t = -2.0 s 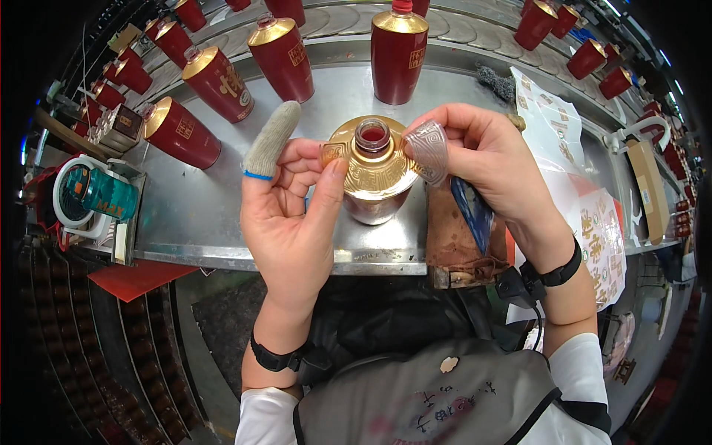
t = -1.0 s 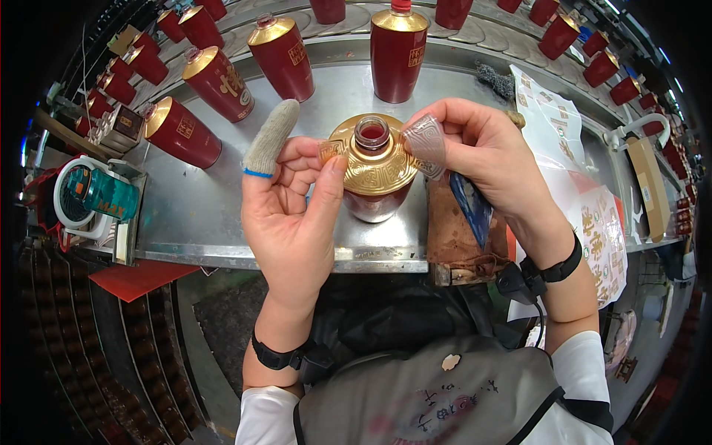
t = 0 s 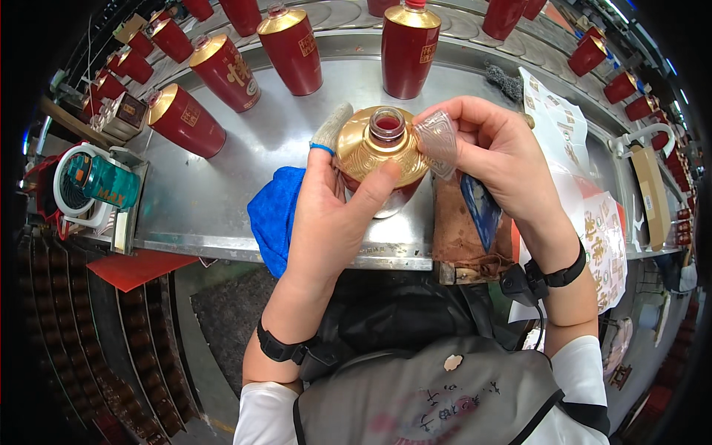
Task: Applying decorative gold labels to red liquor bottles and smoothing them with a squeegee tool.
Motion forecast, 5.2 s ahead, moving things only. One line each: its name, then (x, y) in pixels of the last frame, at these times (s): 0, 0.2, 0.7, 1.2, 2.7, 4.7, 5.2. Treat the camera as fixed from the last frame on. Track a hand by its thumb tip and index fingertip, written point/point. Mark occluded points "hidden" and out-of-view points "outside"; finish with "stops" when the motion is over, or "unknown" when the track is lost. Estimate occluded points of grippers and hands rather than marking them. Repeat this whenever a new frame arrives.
curved gold patterned label: (407, 165) (402, 165) (400, 168) (414, 169) (424, 167) (408, 156) (406, 154)
dark blue squeegee card: (481, 210) (481, 209) (480, 211) (483, 209) (485, 204) (485, 170) (473, 177)
left hand: (393, 162)/(360, 115) (367, 145)/(363, 114) (358, 140)/(357, 113) (346, 135)/(364, 113) (365, 124)/(379, 113) (395, 164)/(354, 110) (423, 178)/(347, 107)
right hand: (423, 139)/(417, 124) (425, 135)/(417, 123) (429, 138)/(416, 123) (432, 144)/(421, 123) (436, 146)/(429, 118) (421, 122)/(422, 122) (415, 122)/(412, 117)

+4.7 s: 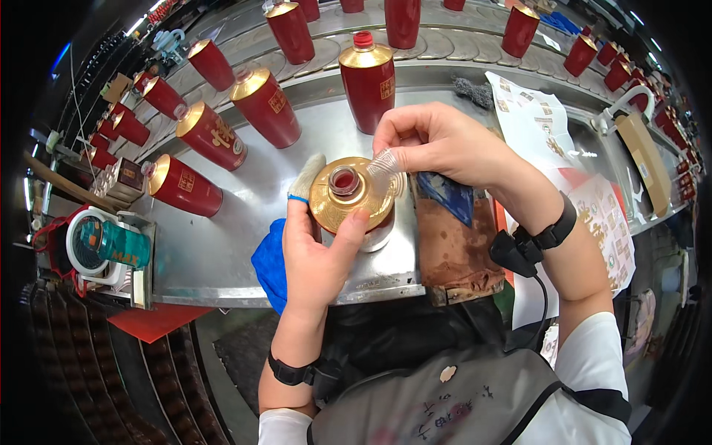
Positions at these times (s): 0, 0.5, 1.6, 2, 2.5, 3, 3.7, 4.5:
curved gold patterned label: (375, 198) (374, 196) (364, 205) (366, 200) (365, 202) (365, 210) stops
dark blue squeegee card: (448, 196) (440, 204) (440, 206) (443, 221) (441, 217) (449, 231) (447, 223) (446, 230)
left hand: (364, 209)/(322, 163) (390, 217)/(316, 162) (383, 217)/(298, 154) (359, 203)/(310, 151) (382, 217)/(313, 153) (366, 237)/(312, 148) (342, 210)/(315, 150) (380, 239)/(304, 152)
right hand: (379, 165)/(382, 164) (375, 166)/(373, 160) (368, 169)/(369, 163) (368, 177)/(379, 174) (370, 177)/(379, 171) (376, 193)/(382, 182) (374, 182)/(384, 181) (374, 196)/(385, 178)

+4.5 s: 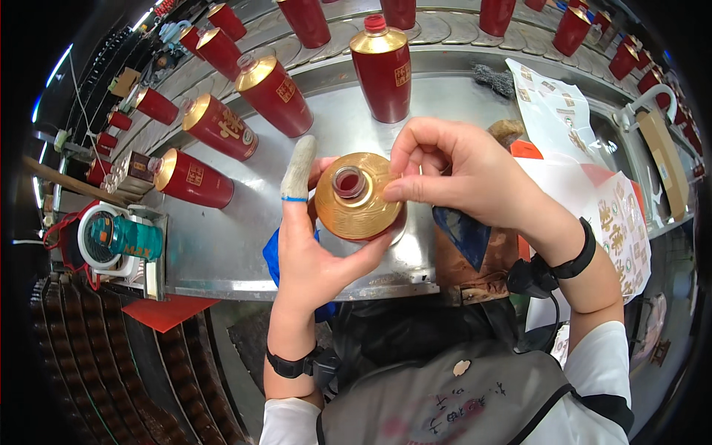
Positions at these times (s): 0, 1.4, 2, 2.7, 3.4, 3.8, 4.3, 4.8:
curved gold patterned label: (376, 211) (382, 187) (382, 187) (382, 187) (382, 187) (382, 187) (382, 187) (384, 194)
dark blue squeegee card: (464, 234) (464, 188) (434, 211) (441, 216) (435, 207) (439, 205) (448, 207) (440, 189)
left hand: (393, 238)/(312, 146) (371, 220)/(296, 150) (395, 278)/(364, 211) (417, 275)/(389, 214) (405, 268)/(379, 205) (415, 261)/(388, 205) (326, 196)/(308, 140) (376, 209)/(348, 129)
right hand: (388, 195)/(399, 175) (467, 107)/(426, 141) (433, 214)/(420, 168) (434, 215)/(418, 172) (428, 206)/(413, 164) (433, 203)/(419, 164) (434, 155)/(425, 166) (432, 160)/(426, 138)

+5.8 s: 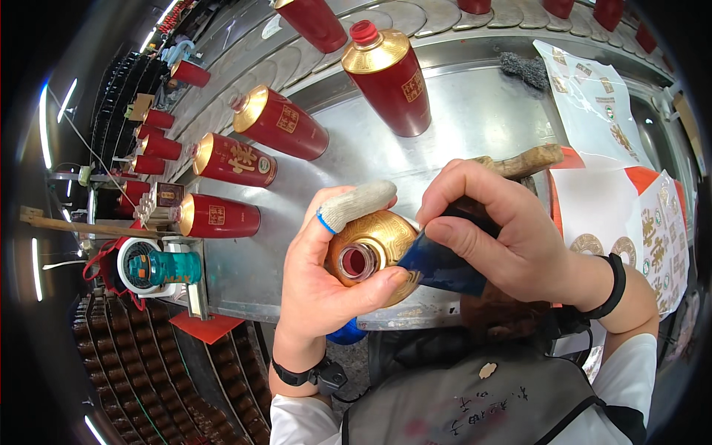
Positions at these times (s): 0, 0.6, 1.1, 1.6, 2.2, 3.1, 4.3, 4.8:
red liquor bottle with gold shoulder: (374, 251) (376, 260) (379, 260) (392, 257) (370, 257) (392, 261) (390, 254) (390, 254)
curved gold patterned label: (395, 250) (397, 264) (399, 268) (409, 272) (380, 285) (400, 292) (405, 277) (398, 286)
dark blue squeegee card: (443, 261) (457, 238) (462, 303) (466, 312) (432, 334) (464, 325) (474, 308) (477, 314)
left hand: (401, 274)/(381, 193) (392, 304)/(348, 188) (405, 311)/(367, 196) (430, 290)/(347, 202) (382, 283)/(330, 223) (385, 286)/(354, 212) (403, 282)/(346, 205) (425, 305)/(344, 202)
right hand: (434, 235)/(427, 219) (449, 205)/(444, 194) (432, 295)/(426, 256) (424, 292)/(431, 257) (394, 298)/(409, 274) (421, 283)/(434, 264) (423, 265)/(435, 253) (420, 277)/(433, 263)

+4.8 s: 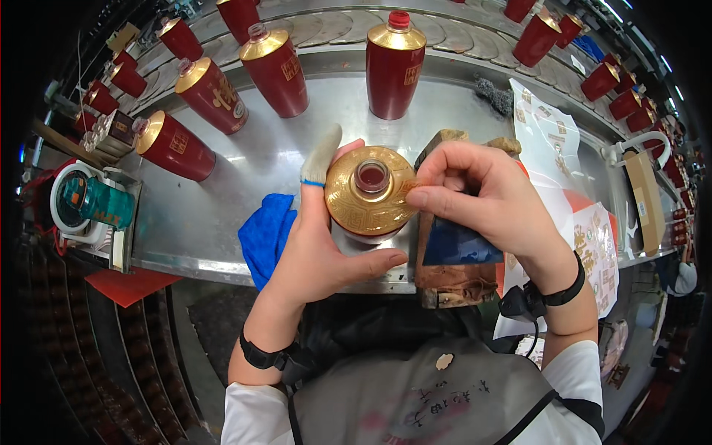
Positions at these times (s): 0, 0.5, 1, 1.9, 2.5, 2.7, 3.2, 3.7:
red liquor bottle with gold shoulder: (370, 195) (365, 198) (366, 204) (376, 208) (376, 208) (367, 206) stops
curved gold patterned label: (393, 206) (400, 209) (379, 207) (351, 198) (367, 208) (372, 212) (384, 219) (393, 216)
dark blue squeegee card: (459, 243) (477, 273) (591, 176) (487, 219) (448, 216) (436, 230) (462, 263) (444, 278)
left hand: (401, 244)/(341, 138) (398, 243)/(311, 163) (360, 235)/(336, 195) (350, 217)/(318, 166) (371, 251)/(330, 194) (370, 219)/(311, 148) (381, 239)/(322, 140) (393, 215)/(348, 149)
right hand: (413, 202)/(422, 195) (423, 201)/(407, 191) (585, 159)/(583, 167) (409, 150)/(403, 169) (437, 165)/(423, 181) (421, 177)/(413, 187) (411, 240)/(398, 170) (391, 256)/(388, 167)

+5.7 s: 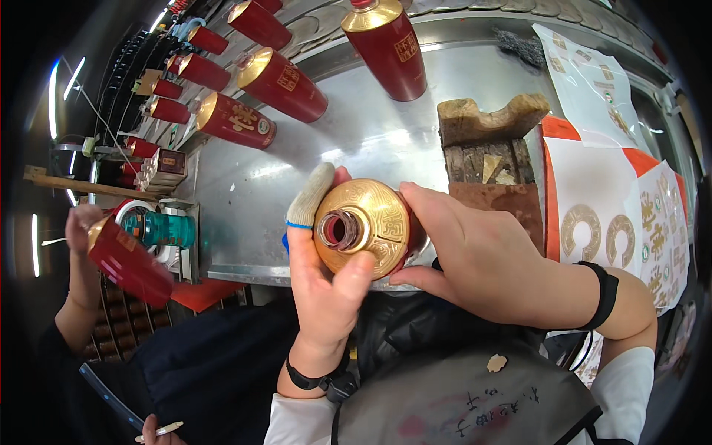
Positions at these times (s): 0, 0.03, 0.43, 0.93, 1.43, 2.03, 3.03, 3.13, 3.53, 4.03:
dark blue squeegee card: hidden hidden hidden hidden (485, 254) (464, 258) (454, 263) (452, 262) (445, 263) (447, 265)
left hand: (368, 249)/(320, 172) (371, 249)/(317, 172) (376, 246)/(330, 172) (389, 259)/(325, 168) (344, 297)/(269, 193) (390, 304)/(338, 280) (389, 287)/(340, 265) (387, 285)/(340, 264) (393, 284)/(372, 268) (403, 284)/(386, 273)
right hand: (401, 281)/(408, 187) (401, 281)/(408, 187) (405, 281)/(412, 192) (403, 278)/(407, 186) (458, 195)/(450, 174) (462, 270)/(452, 221) (454, 273)/(443, 225) (453, 273)/(439, 223) (440, 278)/(426, 226) (437, 282)/(421, 227)

